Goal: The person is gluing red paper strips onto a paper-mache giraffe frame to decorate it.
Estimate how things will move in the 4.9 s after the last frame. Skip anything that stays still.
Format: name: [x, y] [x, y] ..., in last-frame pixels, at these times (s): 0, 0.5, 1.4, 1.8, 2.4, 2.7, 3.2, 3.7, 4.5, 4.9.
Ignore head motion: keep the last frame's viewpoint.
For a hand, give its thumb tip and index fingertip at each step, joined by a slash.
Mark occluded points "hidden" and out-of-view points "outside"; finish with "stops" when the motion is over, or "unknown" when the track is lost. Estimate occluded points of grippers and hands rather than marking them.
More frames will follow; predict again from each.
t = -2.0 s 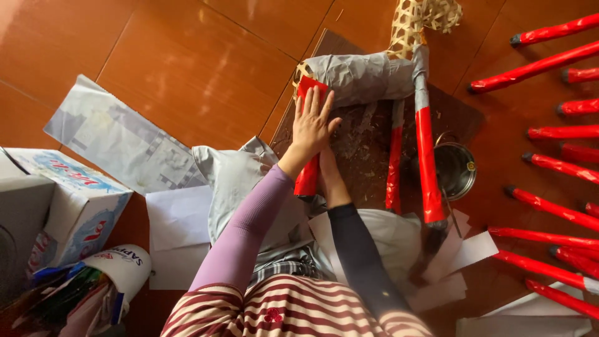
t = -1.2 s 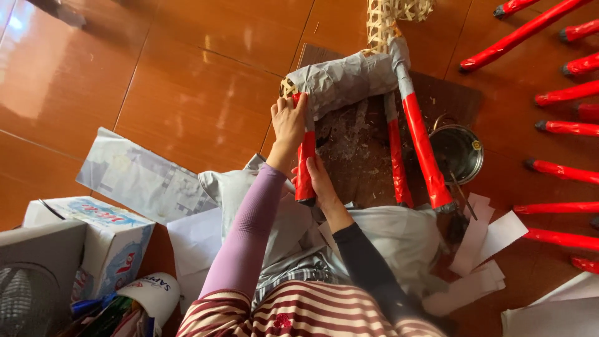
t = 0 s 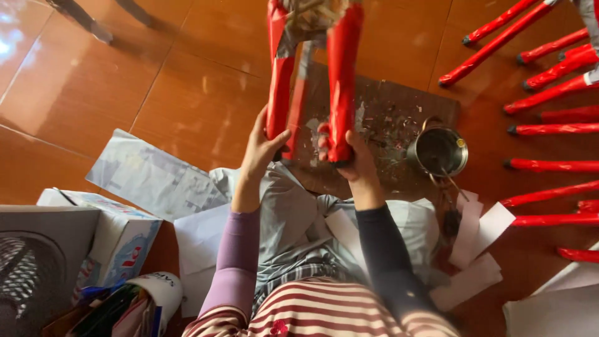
paper-mache giraffe frame with red legs: [314, 23] [299, 52] [337, 102] stops
red paper strip with white back: [346, 234] [346, 234] [346, 234] [362, 229] [359, 204] [356, 207] [378, 198] [381, 202] [383, 189] [397, 159]
left hand: [289, 132]/[278, 107] [273, 154]/[257, 126] [255, 178]/[258, 181] [354, 232]/[368, 210] [318, 170]/[316, 167] [320, 174]/[320, 165] [370, 234]/[377, 225] [372, 231]/[380, 222] [359, 193]/[363, 192] [347, 204]/[348, 182]
right hand: [350, 133]/[328, 121] [319, 165]/[320, 139] [381, 239]/[386, 244] [354, 233]/[357, 217] [379, 250]/[377, 246] [375, 240]/[374, 237] [376, 230]/[375, 228] [377, 233]/[377, 235] [380, 200]/[392, 186] [424, 139]/[438, 128]

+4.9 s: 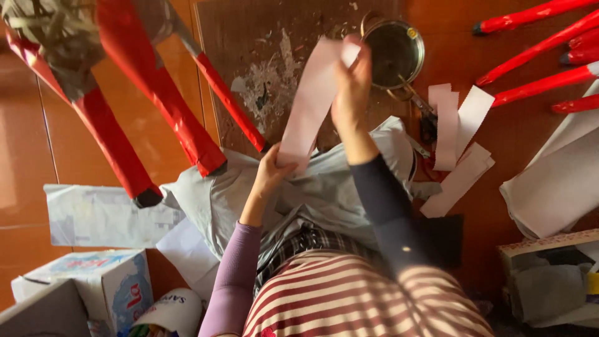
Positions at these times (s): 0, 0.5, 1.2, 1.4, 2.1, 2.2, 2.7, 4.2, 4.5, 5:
red paper strip with white back: [314, 101] [297, 101] [299, 97] [301, 100] [302, 97] [302, 100] [294, 101] [302, 130] [303, 136] [285, 129]
red paper strip with white back: hidden [306, 129] [312, 118] [312, 117] [302, 126] [301, 130] [262, 171] stops
thin glue brush: [416, 95] [397, 74] [353, 82] [307, 74] [312, 164] [313, 171] [327, 151] [368, 65] [380, 94] hidden
left hand: [297, 163]/[288, 139] [294, 146]/[293, 141] [293, 137]/[294, 138] [299, 140]/[298, 141] [296, 143]/[303, 143] [295, 142]/[303, 141] [291, 145]/[303, 141] [301, 167]/[313, 164] [304, 155]/[307, 149] [250, 132]/[258, 109]
right hand: [335, 61]/[347, 39] [402, 107]/[401, 92] [354, 101]/[347, 97] [327, 94]/[316, 83] [333, 189]/[326, 175] [335, 191]/[327, 178] [344, 178]/[339, 166] [365, 101]/[370, 84] [377, 98]/[381, 91] [309, 161]/[306, 150]

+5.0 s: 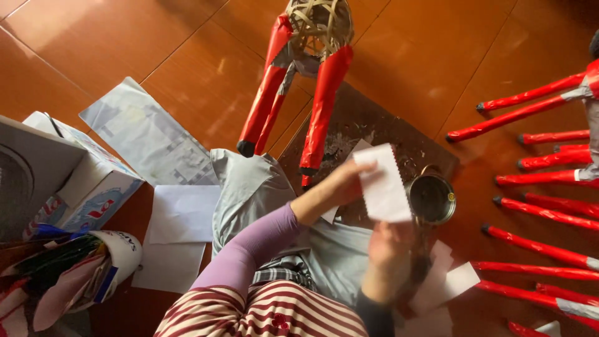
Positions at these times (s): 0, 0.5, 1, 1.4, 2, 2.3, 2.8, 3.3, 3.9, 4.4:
paper-mache giraffe frame with red legs: [316, 39] [316, 39] [316, 39] [316, 39] [316, 39] [316, 39] [331, 46] [344, 40] [347, 54] [337, 59]
red paper strip with white back: [384, 183] [265, 195] [302, 105] [336, 85] [346, 85] [348, 85] [347, 87] [331, 59] [313, 52] [304, 66]
left hand: [374, 164]/[387, 157] [216, 157]/[221, 154] [260, 105]/[263, 101] [258, 46]/[260, 49] [316, 66]/[314, 67] [325, 80]/[321, 78] [317, 77]/[315, 74] [324, 73]/[327, 56] [303, 44]/[305, 48] [298, 41]/[301, 45]
right hand: [380, 216]/[385, 207] [330, 240]/[325, 222] [348, 96]/[343, 94] [388, 83]/[389, 85] [376, 87]/[373, 83] [372, 88]/[372, 90] [374, 88]/[375, 91] [347, 37]/[347, 42] [322, 83]/[329, 65] [315, 85]/[310, 78]

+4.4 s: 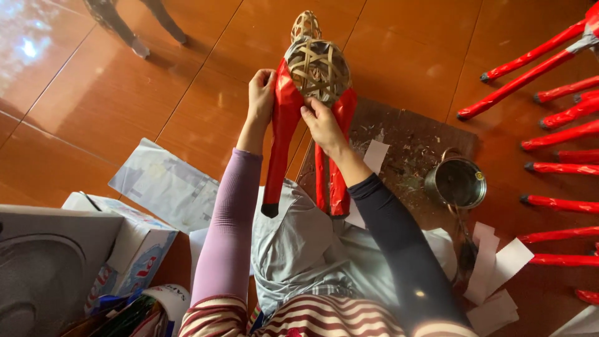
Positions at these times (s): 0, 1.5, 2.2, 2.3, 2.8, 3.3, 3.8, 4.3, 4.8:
paper-mache giraffe frame with red legs: [315, 75] [310, 86] [307, 90] [305, 89] [309, 78] stops
red paper strip with white back: [372, 164] [372, 164] [372, 164] [372, 164] [372, 164] [383, 181] [377, 191] stops
thin glue brush: [461, 223] [461, 223] [461, 223] [461, 223] [461, 223] [461, 223] [461, 223] [454, 214] [446, 197]
left hand: [275, 70]/[279, 73] [272, 171]/[260, 150] [285, 147]/[266, 119] [284, 146]/[261, 118] [265, 205]/[261, 201] [346, 213]/[345, 208] [349, 213]/[352, 212] [348, 221]/[353, 213] [349, 214]/[351, 210]
right hand: [300, 107]/[294, 101] [332, 183]/[348, 155] [326, 196]/[335, 165] [326, 196]/[334, 166] [347, 201]/[343, 184] [363, 214]/[365, 209] [378, 212]/[381, 207] [444, 229]/[446, 222] [432, 219]/[428, 211]

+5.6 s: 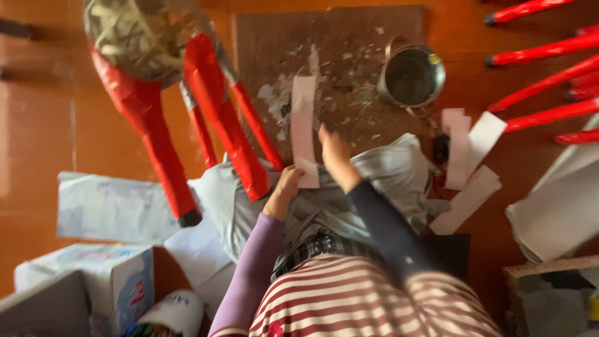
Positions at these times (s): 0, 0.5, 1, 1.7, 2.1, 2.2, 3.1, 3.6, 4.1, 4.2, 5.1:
paper-mache giraffe frame with red legs: [150, 42] [150, 42] [150, 42] [150, 42] [150, 42] [150, 42] [150, 42] [150, 42] [150, 42] [150, 42] [128, 73]
red paper strip with white back: [302, 131] [306, 132] [306, 126] [302, 128] [302, 132] [305, 131] [297, 137] [297, 138] [283, 145] [279, 149] [121, 148]
thin glue brush: [315, 117] [327, 128] [317, 186] [348, 159] [349, 138] [349, 139] [297, 102] [348, 79] hidden hidden hidden
left hand: [304, 169]/[308, 164] [290, 158]/[298, 158] [284, 152]/[296, 150] [283, 153]/[294, 151] [288, 157]/[299, 156] [292, 159]/[301, 158] [295, 169]/[304, 166] [297, 168]/[307, 166] [289, 151]/[300, 147] [281, 148]/[292, 146] [148, 135]/[169, 128]
right hand: [319, 130]/[323, 141] [344, 156]/[340, 143] [336, 207]/[329, 198] [362, 191]/[354, 176] [360, 162]/[360, 152] [360, 162]/[361, 153] [314, 123]/[307, 111] [351, 114]/[352, 104] [330, 150]/[312, 155] [305, 159]/[299, 155] [126, 126]/[131, 131]

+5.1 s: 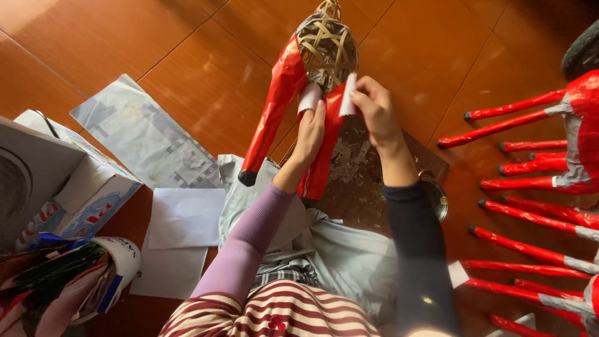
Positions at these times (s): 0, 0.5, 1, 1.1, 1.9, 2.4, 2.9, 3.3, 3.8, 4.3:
paper-mache giraffe frame with red legs: [323, 56] [337, 65] [336, 59] [340, 61] [339, 60] [334, 64] [340, 67] [337, 66] [344, 61] [344, 61]
red paper strip with white back: [329, 98] [321, 105] [321, 102] [322, 103] [376, 105] [360, 105] [363, 110] [359, 108] [363, 102] [363, 102]
left hand: [320, 103]/[330, 110] [326, 119]/[335, 122] [316, 105]/[328, 97] [319, 106]/[330, 98] [357, 136]/[385, 109] [363, 144]/[386, 113] [362, 148]/[388, 117] [362, 146]/[385, 116] [355, 166]/[329, 124] [301, 186]/[306, 173]
right hand: [354, 92]/[350, 96] [334, 100]/[335, 104] [331, 131]/[341, 119] [332, 130]/[345, 124] [384, 119]/[378, 109] [362, 110]/[357, 105] [385, 100]/[378, 97] [380, 91]/[374, 95] [379, 84]/[407, 65] [367, 116]/[428, 99]

